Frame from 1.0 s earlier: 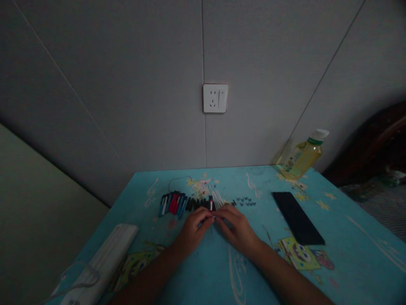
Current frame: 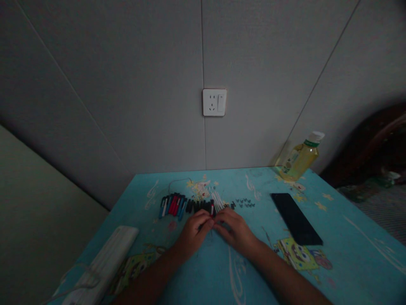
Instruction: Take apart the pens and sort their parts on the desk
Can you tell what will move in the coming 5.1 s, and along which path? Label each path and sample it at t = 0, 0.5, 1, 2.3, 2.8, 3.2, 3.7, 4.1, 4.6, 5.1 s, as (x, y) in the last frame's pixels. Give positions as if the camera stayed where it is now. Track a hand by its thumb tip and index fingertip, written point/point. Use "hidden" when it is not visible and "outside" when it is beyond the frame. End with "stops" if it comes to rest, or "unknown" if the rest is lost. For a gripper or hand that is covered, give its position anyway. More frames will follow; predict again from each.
red pen with black top: (213, 210) (214, 211) (211, 207) (163, 196) (165, 197) (165, 195) (163, 199) stops
left hand: (213, 220)/(214, 229) (213, 221)/(214, 232) (212, 220)/(217, 222) (162, 204)/(165, 198) (165, 204)/(167, 199) (172, 201)/(172, 201) (184, 206)/(185, 207) (189, 207)/(189, 210) (212, 237)/(207, 240) (216, 243)/(208, 247)
right hand: (216, 227)/(213, 225) (219, 225)/(212, 222) (219, 222)/(217, 222) (215, 188)/(216, 188) (217, 187)/(217, 186) (236, 188)/(235, 188) (243, 195)/(242, 195) (246, 196)/(244, 194) (212, 236)/(211, 240) (220, 243)/(217, 247)

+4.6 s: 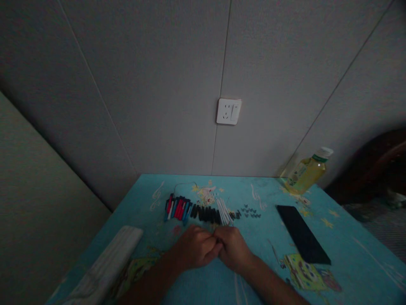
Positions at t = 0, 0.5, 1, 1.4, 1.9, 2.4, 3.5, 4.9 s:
left hand: (218, 245)/(212, 248) (221, 253)/(212, 256) (221, 253)/(213, 255) (221, 254)/(212, 255) (207, 224)/(199, 231) (221, 253)/(212, 253) (221, 252)/(212, 254) (191, 210)/(187, 214)
right hand: (217, 245)/(216, 248) (224, 253)/(221, 256) (225, 252)/(222, 256) (225, 252)/(221, 256) (222, 252)/(214, 257) (221, 252)/(221, 259) (222, 251)/(221, 258) (223, 252)/(215, 258)

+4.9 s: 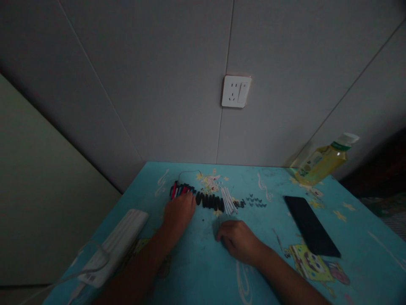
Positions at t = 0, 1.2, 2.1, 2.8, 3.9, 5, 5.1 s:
blue pen barrel: (192, 194) (216, 210) (216, 211) (210, 210) (216, 206) (200, 198) (201, 197)
white pen refill: hidden hidden hidden (229, 192) (236, 208) (229, 198) (229, 196)
left hand: (195, 197)/(191, 201) (216, 213)/(218, 209) (217, 213)/(216, 211) (214, 209)/(217, 206) (216, 211)/(219, 205) (205, 200)/(207, 196) (205, 199)/(207, 194)
right hand: (226, 238)/(217, 243) (220, 227)/(216, 220) (231, 206)/(225, 201) (227, 181)/(226, 181) (233, 208)/(226, 199) (235, 200)/(235, 203) (237, 200)/(236, 202)

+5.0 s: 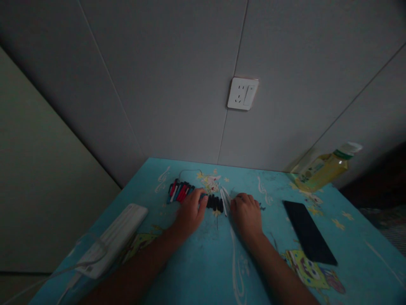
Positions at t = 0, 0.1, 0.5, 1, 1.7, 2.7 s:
blue pen barrel: (202, 197) (203, 195) (203, 194) (213, 212) (213, 219) (212, 212)
white pen refill: (228, 199) (229, 197) (219, 200) (221, 212) (219, 219) (220, 212)
left hand: (205, 199)/(207, 195) (205, 198)/(207, 193) (207, 201)/(211, 196) (215, 217)/(218, 211) (217, 222)/(213, 223) (215, 215)/(212, 217)
right hand: (234, 201)/(234, 204) (236, 201)/(236, 203) (231, 207)/(229, 208) (227, 214)/(225, 213) (225, 219)/(225, 221) (239, 208)/(235, 202)

